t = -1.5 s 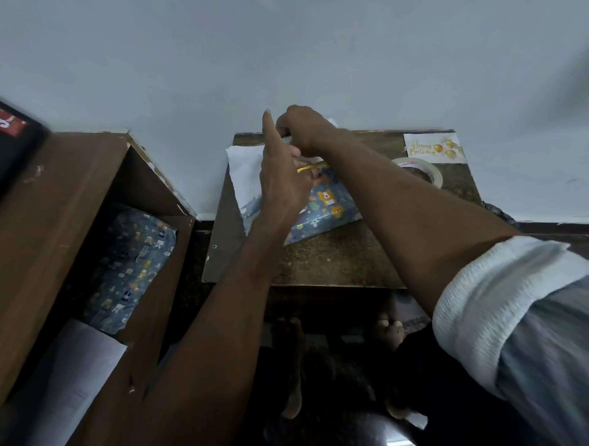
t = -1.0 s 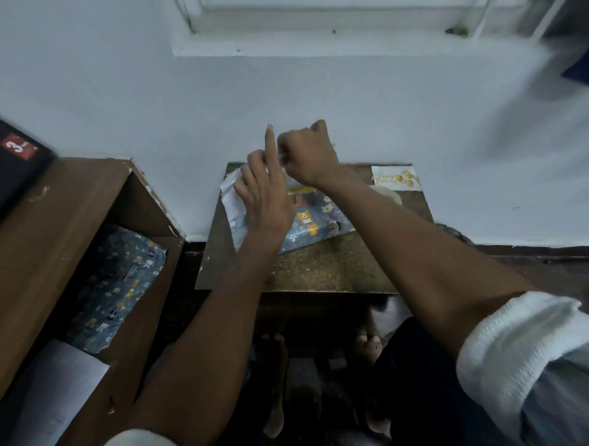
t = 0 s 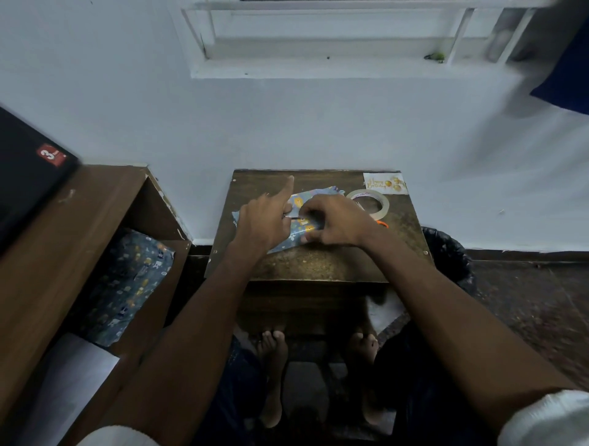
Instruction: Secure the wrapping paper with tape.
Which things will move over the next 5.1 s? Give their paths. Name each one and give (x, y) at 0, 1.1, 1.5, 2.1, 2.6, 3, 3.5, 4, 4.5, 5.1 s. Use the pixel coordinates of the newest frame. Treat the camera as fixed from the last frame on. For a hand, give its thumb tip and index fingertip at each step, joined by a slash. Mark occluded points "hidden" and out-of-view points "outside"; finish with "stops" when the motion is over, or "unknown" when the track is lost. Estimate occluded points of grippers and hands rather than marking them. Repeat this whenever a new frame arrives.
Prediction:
left hand: (284, 218)/(288, 173) (278, 221)/(296, 211) (278, 220)/(295, 210) (276, 215)/(286, 204) (278, 213)/(285, 212) (289, 200)/(293, 213) (284, 229)/(287, 208) (279, 223)/(283, 204) (284, 210)/(286, 213) (279, 216)/(285, 205)
right hand: (305, 237)/(305, 216) (305, 202)/(301, 207) (301, 208)/(300, 207) (304, 201)/(299, 205) (305, 207)/(304, 211) (308, 210)/(305, 211) (314, 195)/(309, 195) (313, 199)/(309, 196) (298, 211)/(298, 219) (301, 209)/(303, 216)

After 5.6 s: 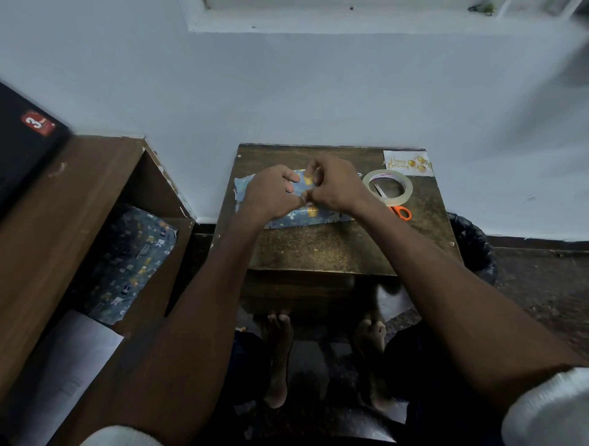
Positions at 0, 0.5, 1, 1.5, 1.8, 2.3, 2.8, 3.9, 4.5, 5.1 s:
roll of clear tape: (387, 188) (387, 188) (387, 188) (390, 187) (393, 188) (396, 187) (392, 183) (392, 200) (358, 208) (346, 223)
left hand: (307, 197)/(296, 181) (282, 185)/(293, 180) (287, 178)/(304, 177) (341, 225)/(338, 161) (298, 228)/(287, 163) (346, 198)/(342, 163) (357, 174)/(367, 159) (365, 151)/(376, 157) (344, 169)/(348, 172) (335, 168)/(329, 156)
right hand: (309, 198)/(310, 183) (304, 208)/(313, 181) (348, 167)/(350, 165) (388, 205)/(389, 189) (359, 184)/(362, 171) (381, 179)/(376, 172) (386, 197)/(388, 195) (395, 175)/(378, 176) (362, 182)/(347, 187) (346, 198)/(338, 208)

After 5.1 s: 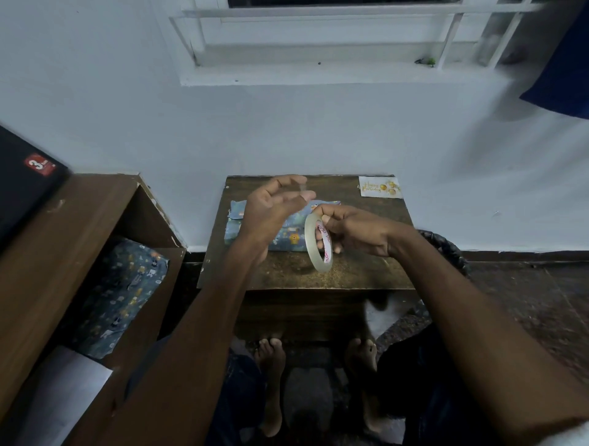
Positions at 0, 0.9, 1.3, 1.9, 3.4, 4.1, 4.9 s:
roll of clear tape: (318, 242) (345, 240) (344, 244) (334, 253) (302, 246) stops
orange-handled scissors: (367, 228) (366, 227) (361, 218) (351, 221) (330, 224) (329, 223) (363, 217)
left hand: (309, 195)/(303, 185) (342, 204)/(347, 192) (336, 208)/(349, 201) (325, 219)/(336, 205) (289, 202)/(309, 199) (291, 201)/(311, 197) (309, 218)/(301, 181)
right hand: (322, 221)/(315, 230) (366, 233)/(376, 227) (363, 222)/(368, 217) (367, 227)/(365, 224) (335, 239)/(328, 222) (339, 234)/(327, 217) (370, 224)/(363, 216)

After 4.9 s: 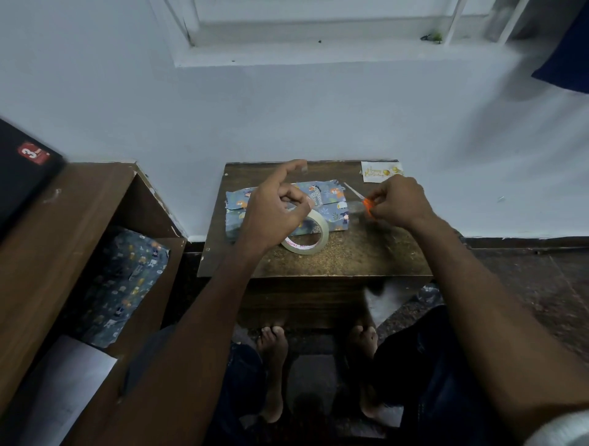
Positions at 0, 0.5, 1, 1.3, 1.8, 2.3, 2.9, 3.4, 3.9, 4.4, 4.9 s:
gift in blue patterned wrapping paper: (286, 210) (262, 216) (252, 219) (250, 219) (284, 204) (297, 198) (298, 199) (298, 199) (298, 199) (301, 197) (291, 205)
roll of clear tape: (305, 232) (333, 235) (326, 227) (314, 231) (325, 224) (328, 229) (324, 227) (321, 212) (350, 171) (378, 186) (386, 191)
small piece of clear tape: (305, 168) (329, 171) (318, 161) (312, 162) (321, 158) (329, 163) (320, 153) hidden hidden hidden hidden
left hand: (311, 203)/(302, 165) (334, 210)/(325, 167) (321, 198)/(313, 157) (313, 196)/(305, 158) (325, 192)/(317, 155) (332, 197)/(323, 159) (328, 187)/(315, 148) (316, 184)/(279, 151) (296, 181)/(261, 144) (333, 213)/(313, 151) (328, 218)/(286, 160)
right hand: (373, 210)/(366, 202) (345, 220)/(328, 200) (315, 198)/(328, 205) (298, 196)/(308, 214) (334, 200)/(336, 197) (339, 192)/(347, 200) (327, 211)/(319, 199) (322, 204)/(319, 196) (343, 172)/(349, 168) (373, 198)/(371, 202) (314, 194)/(338, 188)

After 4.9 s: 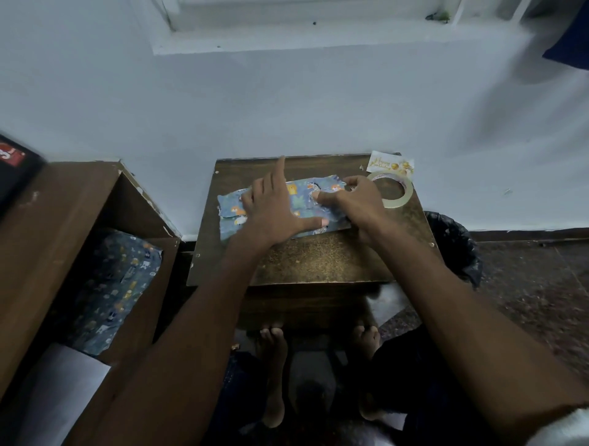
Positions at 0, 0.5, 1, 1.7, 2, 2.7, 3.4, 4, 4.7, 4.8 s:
left hand: (327, 219)/(279, 156) (328, 219)/(312, 175) (324, 226)/(321, 196) (326, 228)/(320, 192) (328, 227)/(324, 200) (327, 228)/(320, 200) (320, 232)/(316, 203) (319, 222)/(312, 192) (326, 189)/(319, 174) (326, 181)/(326, 173)
right hand: (311, 194)/(337, 186) (325, 210)/(336, 192) (350, 197)/(340, 173) (320, 207)/(336, 199) (329, 210)/(338, 203) (329, 211)/(336, 203) (322, 216)/(336, 203) (317, 213)/(334, 206) (376, 192)/(375, 192) (381, 204)/(388, 205)

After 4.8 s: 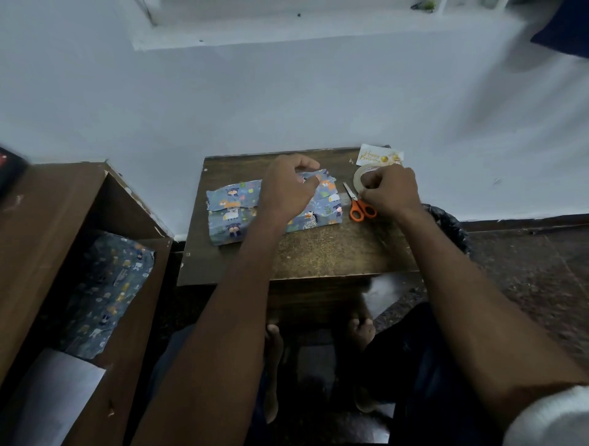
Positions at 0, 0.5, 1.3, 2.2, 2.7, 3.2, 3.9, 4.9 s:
roll of clear tape: (375, 182) (376, 181) (340, 198) (319, 224) (338, 232) (329, 231) (325, 231) (312, 234)
orange-handled scissors: (357, 204) (357, 204) (357, 204) (357, 204) (357, 204) (357, 204) (353, 202) (362, 188)
left hand: (316, 176)/(315, 167) (339, 186)/(346, 177) (318, 170)/(321, 167) (302, 168)/(306, 162) (335, 196)/(331, 175) (335, 199)/(337, 184) (307, 195)/(329, 182) (288, 195)/(308, 184)
right hand: (371, 197)/(378, 198) (379, 200)/(376, 199) (349, 168)/(334, 176) (319, 197)/(315, 208) (334, 204)/(310, 201) (379, 203)/(372, 200) (366, 207)/(366, 191) (351, 205)/(363, 195)

